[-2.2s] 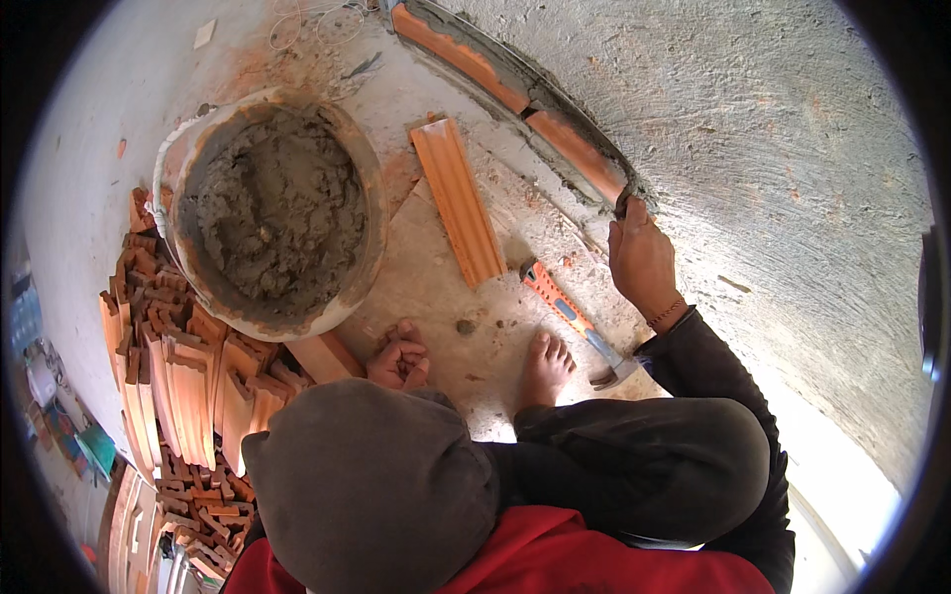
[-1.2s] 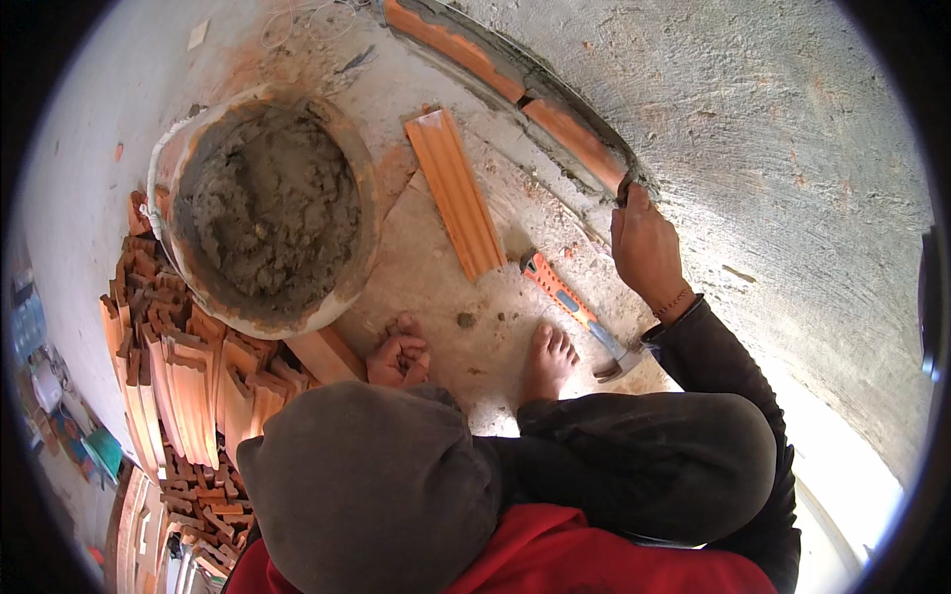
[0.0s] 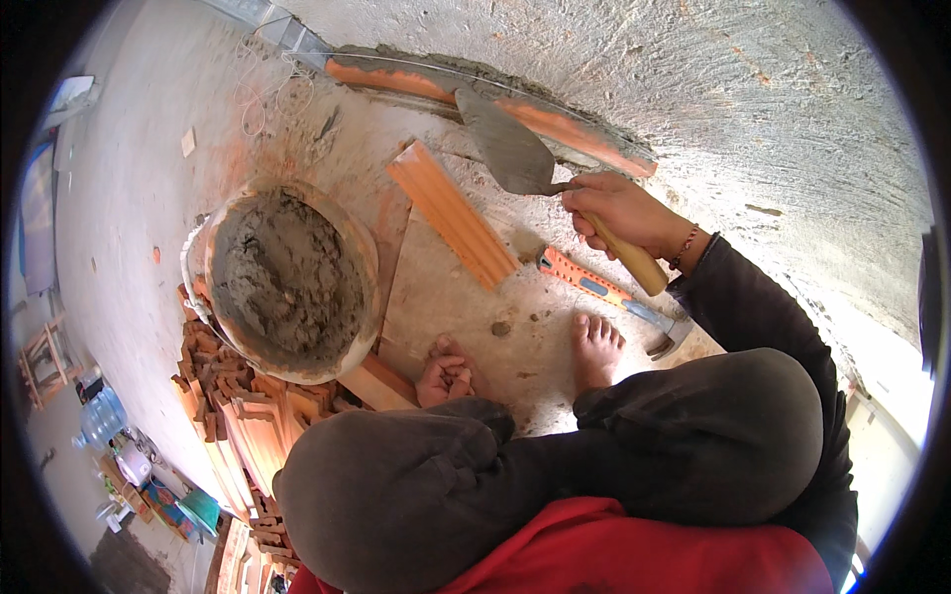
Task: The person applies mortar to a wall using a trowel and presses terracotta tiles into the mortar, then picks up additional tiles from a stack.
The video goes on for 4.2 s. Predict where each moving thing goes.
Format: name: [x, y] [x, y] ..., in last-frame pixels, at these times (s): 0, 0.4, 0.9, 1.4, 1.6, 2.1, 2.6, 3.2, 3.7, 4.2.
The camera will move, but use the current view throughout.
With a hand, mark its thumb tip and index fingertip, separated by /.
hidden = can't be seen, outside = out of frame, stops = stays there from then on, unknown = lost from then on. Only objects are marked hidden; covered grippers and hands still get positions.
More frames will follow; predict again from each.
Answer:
steel trowel with wooden handle: [519, 157] [518, 154] [524, 143] [542, 142] [575, 149] [541, 149] [561, 142] [379, 253] [539, 230] [517, 119]
left hand: [463, 370]/[459, 360] [464, 370]/[459, 358] [463, 371]/[458, 361] [468, 370]/[464, 360] [471, 370]/[466, 362] [470, 370]/[466, 360] [472, 371]/[468, 364] stops
right hand: [565, 198]/[575, 218] [562, 193]/[574, 211] [567, 184]/[577, 206] [598, 187]/[611, 207] [624, 196]/[634, 213] [595, 189]/[613, 207] [612, 191]/[623, 208] [506, 283]/[472, 254] [605, 245]/[586, 222] [546, 208]/[549, 186]

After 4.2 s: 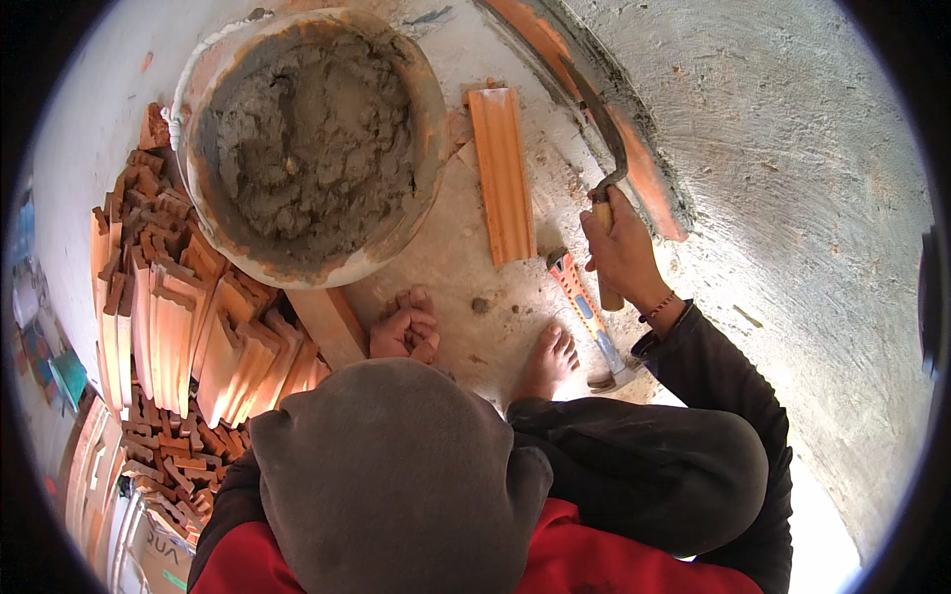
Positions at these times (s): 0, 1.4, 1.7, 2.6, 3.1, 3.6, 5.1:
steel trowel with wooden handle: [606, 131] [381, 64] [334, 85] [370, 52] [322, 50] [320, 62] hidden
short terracotta tile with chipped end: hidden hidden hidden hidden [265, 526] [265, 526] [271, 485]
left hand: [429, 336]/[428, 328] [445, 335]/[445, 330] [451, 333]/[456, 327] [449, 309]/[458, 302] [328, 354]/[354, 322] [349, 478]/[346, 449] [287, 500]/[299, 493]
right hand: [585, 219]/[593, 201] [522, 112]/[542, 88] [466, 90]/[465, 82] outside/[477, 0] [426, 62]/[422, 51] [399, 68]/[391, 59] outside

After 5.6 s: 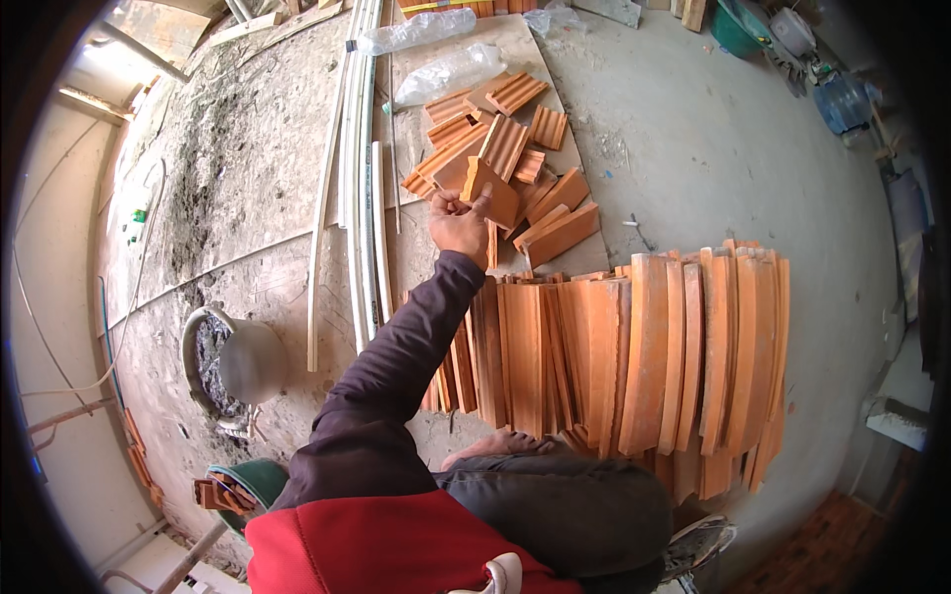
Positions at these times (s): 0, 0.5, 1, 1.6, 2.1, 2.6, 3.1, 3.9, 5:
short terracotta tile with chipped end: [490, 193] [435, 206] [450, 252] [482, 305] [438, 263] [442, 244] [457, 236] [451, 241] [433, 212]
terracotta tile with ribbed back: [502, 147] [502, 147] [502, 147] [502, 147] [502, 147] [502, 147] [502, 147] [502, 147] [500, 167]
left hand: [482, 189]/[461, 193] [367, 167]/[400, 155] [416, 203]/[438, 205] [474, 270]/[474, 260] [444, 243]/[431, 232] [449, 218]/[428, 209] [469, 205]/[439, 190] [451, 199]/[444, 207] [497, 148]/[465, 134]

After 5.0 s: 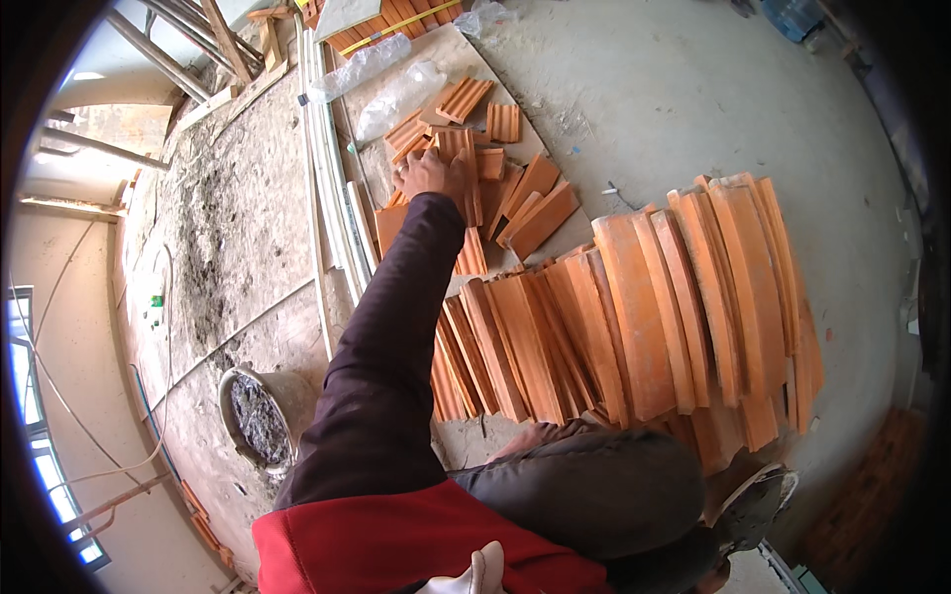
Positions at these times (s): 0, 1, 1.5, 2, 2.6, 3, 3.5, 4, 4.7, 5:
steel trowel with wooden handle: hidden [755, 511] [753, 512] [746, 515] [750, 517] [750, 512] [748, 512] [748, 514] [744, 534] [717, 551]
short terracotta tile with chipped end: [391, 233] [391, 233] [391, 233] [391, 233] [391, 233] [391, 233] [391, 230] [400, 274] [766, 374] [814, 540]
terracotta tile with ribbed back: [462, 174] [467, 203] [460, 268] [434, 241] [476, 185] [463, 192] [460, 198] [460, 198] [460, 198] hidden
left hand: [457, 156]/[426, 151] [489, 242]/[480, 256] [429, 243]/[444, 227] [400, 207]/[456, 194] [480, 168]/[466, 186] [464, 177]/[441, 165] [417, 230]/[373, 223] [385, 250]/[395, 253] [535, 280]/[501, 151] [740, 392]/[797, 256]

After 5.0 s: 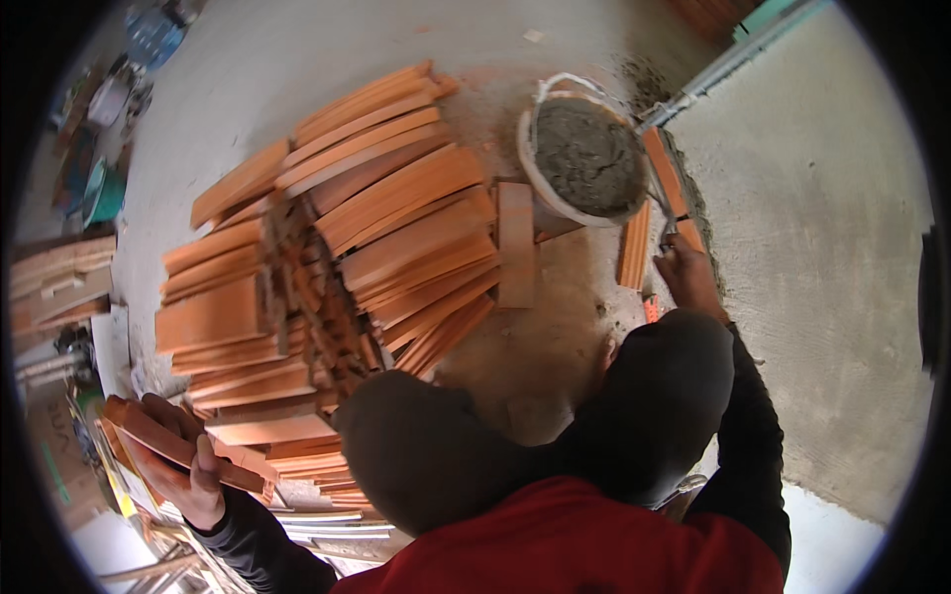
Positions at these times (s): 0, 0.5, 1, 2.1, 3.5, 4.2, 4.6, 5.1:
steel trowel with wooden handle: [658, 193] [625, 260] [640, 229] [700, 348] [714, 383] [677, 348] [689, 358] [709, 391]
short terracotta tile with chipped end: [181, 445] [752, 151] [778, 215] [709, 320] [721, 321] stops
left hand: [200, 438]/[130, 387] [516, 208]/[478, 116] [620, 274]/[614, 213] [653, 351]/[645, 330] [659, 358]/[656, 331] [656, 350]/[655, 322] stops
right hand: [660, 260]/[666, 244] [646, 306]/[652, 288] [648, 285]/[645, 301] [668, 384]/[671, 389] [674, 397]/[675, 402] [665, 401]/[670, 403] [665, 399]/[667, 402] [674, 402]/[675, 405]

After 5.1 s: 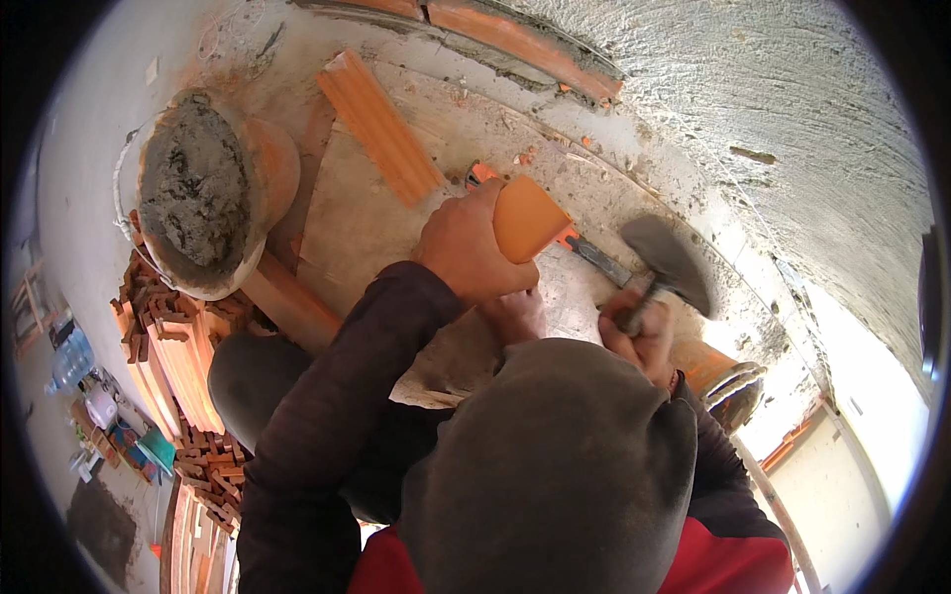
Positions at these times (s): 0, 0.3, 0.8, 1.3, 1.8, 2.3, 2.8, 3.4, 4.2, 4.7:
steel trowel with wooden handle: [670, 264] [668, 257] [613, 198] [586, 226] [600, 177] [605, 180] [609, 188] stops
short terracotta tile with chipped end: [525, 227] [526, 226] [533, 233] [531, 230] [435, 198] [365, 187] [347, 202] [352, 87] outside outside
left hand: [521, 261]/[503, 211] [522, 262]/[507, 207] [529, 271]/[508, 210] [529, 265]/[509, 197] [466, 186]/[441, 146] [342, 138]/[344, 132] [316, 176]/[317, 161] [285, 65]/[325, 72] outside outside
right hand: [607, 317]/[613, 318] [602, 315]/[611, 316] [598, 304]/[607, 307] [592, 302]/[602, 301] [595, 265]/[595, 271] [587, 275]/[603, 275] [368, 165]/[354, 157] [387, 103]/[383, 70] outside [578, 488]/[609, 391]

